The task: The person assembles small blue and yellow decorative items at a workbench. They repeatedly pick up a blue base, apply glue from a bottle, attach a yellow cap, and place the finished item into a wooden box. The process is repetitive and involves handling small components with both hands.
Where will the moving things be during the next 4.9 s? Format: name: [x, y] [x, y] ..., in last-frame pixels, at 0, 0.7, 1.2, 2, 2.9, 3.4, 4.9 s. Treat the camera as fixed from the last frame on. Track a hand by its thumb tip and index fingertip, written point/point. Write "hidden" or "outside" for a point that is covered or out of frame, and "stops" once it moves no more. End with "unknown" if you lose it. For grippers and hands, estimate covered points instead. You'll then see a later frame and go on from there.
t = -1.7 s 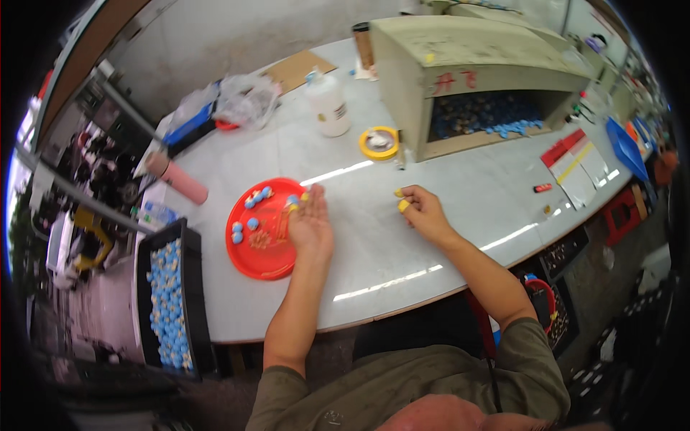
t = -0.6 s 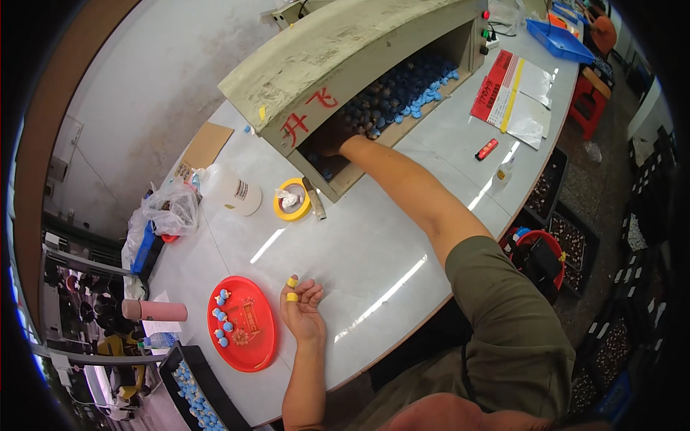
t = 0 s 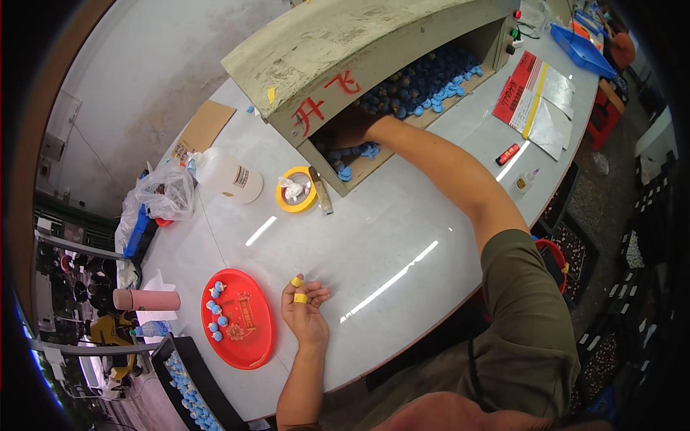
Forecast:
small blue and white figurine: hidden hidden [367, 160] [340, 286] [345, 286] [356, 287] [352, 288]
small translucent glue bottle: [524, 182] [524, 182] [524, 182] [524, 182] [426, 220] [382, 285] [370, 318]
left hand: [297, 290]/[300, 276] [305, 282]/[308, 271] [308, 278]/[310, 266] [337, 286]/[340, 277] [343, 290]/[344, 277] [354, 292]/[357, 279] [347, 290]/[352, 281]
right hand: [322, 141]/[316, 126] [345, 148]/[336, 142] [377, 169]/[367, 161] [390, 279]/[380, 262] [424, 226]/[423, 207] [378, 281]/[375, 266] [372, 308]/[367, 299]

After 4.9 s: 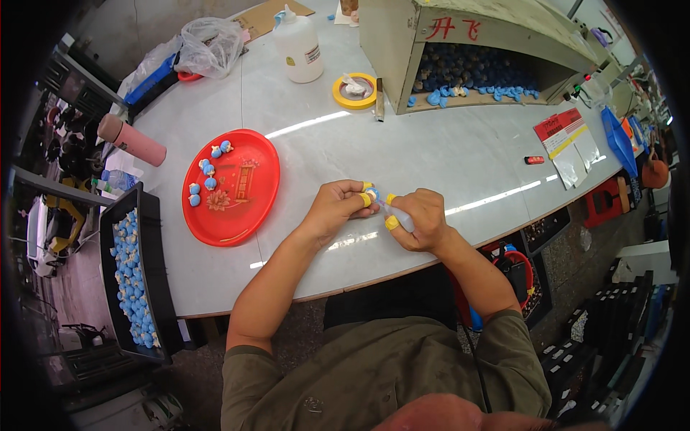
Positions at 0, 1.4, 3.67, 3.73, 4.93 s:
small blue and white figurine: [372, 195] [373, 194] [360, 175] [362, 174] [368, 180]
small translucent glue bottle: [399, 217] [412, 210] [540, 184] stops
left hand: [367, 194]/[373, 190] [366, 195]/[372, 188] [358, 176]/[358, 170] [356, 176]/[359, 170] [362, 183]/[364, 173]
right hand: [391, 217]/[393, 204] [399, 209]/[404, 197] [377, 179]/[376, 164] [378, 177]/[378, 163] [381, 184]/[377, 171]

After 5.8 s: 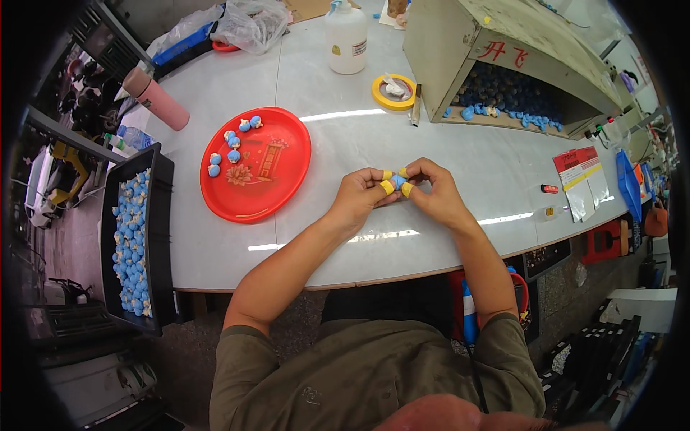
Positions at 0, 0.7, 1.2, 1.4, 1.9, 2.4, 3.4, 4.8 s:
small blue and white figurine: [396, 181] [396, 179] [398, 173] [397, 173] [403, 172] [409, 169] [386, 164] [377, 172]
small blue figurine cap: [399, 181] hidden hidden hidden hidden hidden hidden [379, 172]
left hand: [391, 182]/[394, 177] [391, 171]/[396, 177] [395, 169]/[394, 174] [394, 168]/[393, 173] [400, 168]/[402, 172] [404, 166]/[405, 170] [381, 163]/[382, 163] [373, 176]/[376, 169]
right hand: [407, 188]/[407, 177] [400, 178]/[404, 179] [401, 162]/[410, 178] [401, 162]/[409, 178] [406, 161]/[411, 178] [412, 159]/[413, 174] [390, 155]/[387, 161] [385, 171]/[382, 169]

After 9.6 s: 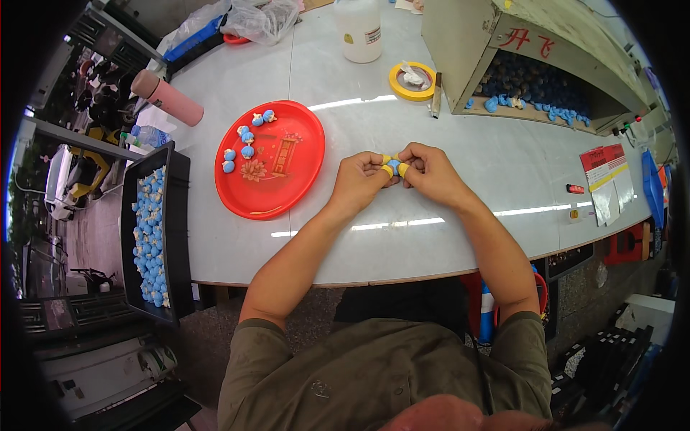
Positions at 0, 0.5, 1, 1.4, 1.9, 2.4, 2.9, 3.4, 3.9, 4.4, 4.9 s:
small blue and white figurine: [394, 166] [394, 165] [352, 134] [255, 164] stops
small translucent glue bottle: [577, 214] [577, 214] [577, 214] [577, 214] [577, 214] [577, 214] [577, 214] [484, 185] [455, 219] [448, 217] [439, 223]
small blue and white figurine: hidden hidden hidden hidden [482, 94] [406, 172] [410, 184] [412, 191] [418, 202] [418, 203] [413, 197]
small blue figurine cap: [395, 165] [395, 164] [355, 133] [254, 164] stops
left hand: [387, 171]/[391, 162] [387, 167]/[391, 159] [343, 136]/[350, 131] [273, 139]/[287, 121] [357, 149]/[358, 136] [411, 182]/[405, 159] [411, 190]/[414, 177] [411, 192]/[415, 184] [415, 203]/[420, 195] [416, 204]/[421, 196] [415, 197]/[418, 192]
right hand: [403, 169]/[400, 164] [404, 166]/[399, 161] [414, 147]/[408, 145] [483, 115]/[483, 108] [486, 96]/[492, 89] [416, 174]/[419, 177] [567, 221]/[587, 228] [482, 189]/[491, 168] [442, 214]/[450, 202] [438, 214]/[445, 205] [433, 220]/[440, 210]

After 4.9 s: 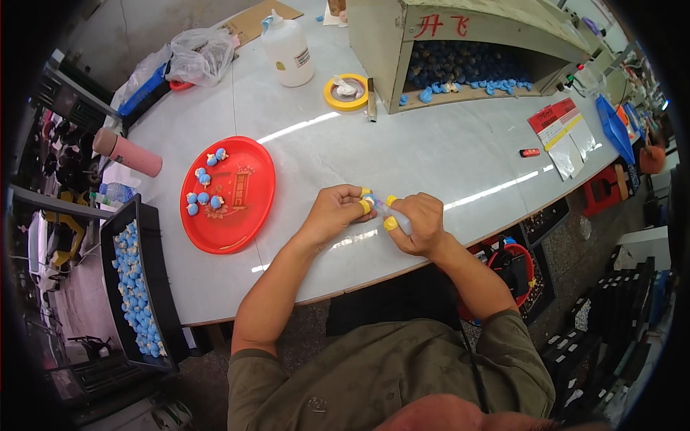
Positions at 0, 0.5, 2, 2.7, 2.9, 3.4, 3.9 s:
small translucent glue bottle: [396, 219] [396, 224] [436, 192] [541, 177] [539, 175] [532, 171] [532, 171]
small blue and white figurine: [368, 201] [368, 198] [367, 197] [362, 192] [363, 191] [364, 191] [359, 182]
small blue figurine cap: [426, 96] [426, 96] [426, 96] [426, 96] [426, 96] [424, 95] [406, 113]
left hand: [369, 201]/[372, 196] [367, 200]/[370, 194] [363, 197]/[368, 192] [360, 193]/[363, 185] [361, 193]/[363, 185] [363, 193]/[364, 184] [359, 184]/[357, 177]
right hand: [390, 218]/[394, 206] [387, 220]/[391, 210] [428, 196]/[435, 181] [534, 170]/[546, 171] [513, 161]/[519, 155] [436, 105]/[424, 93] [405, 122]/[404, 108]

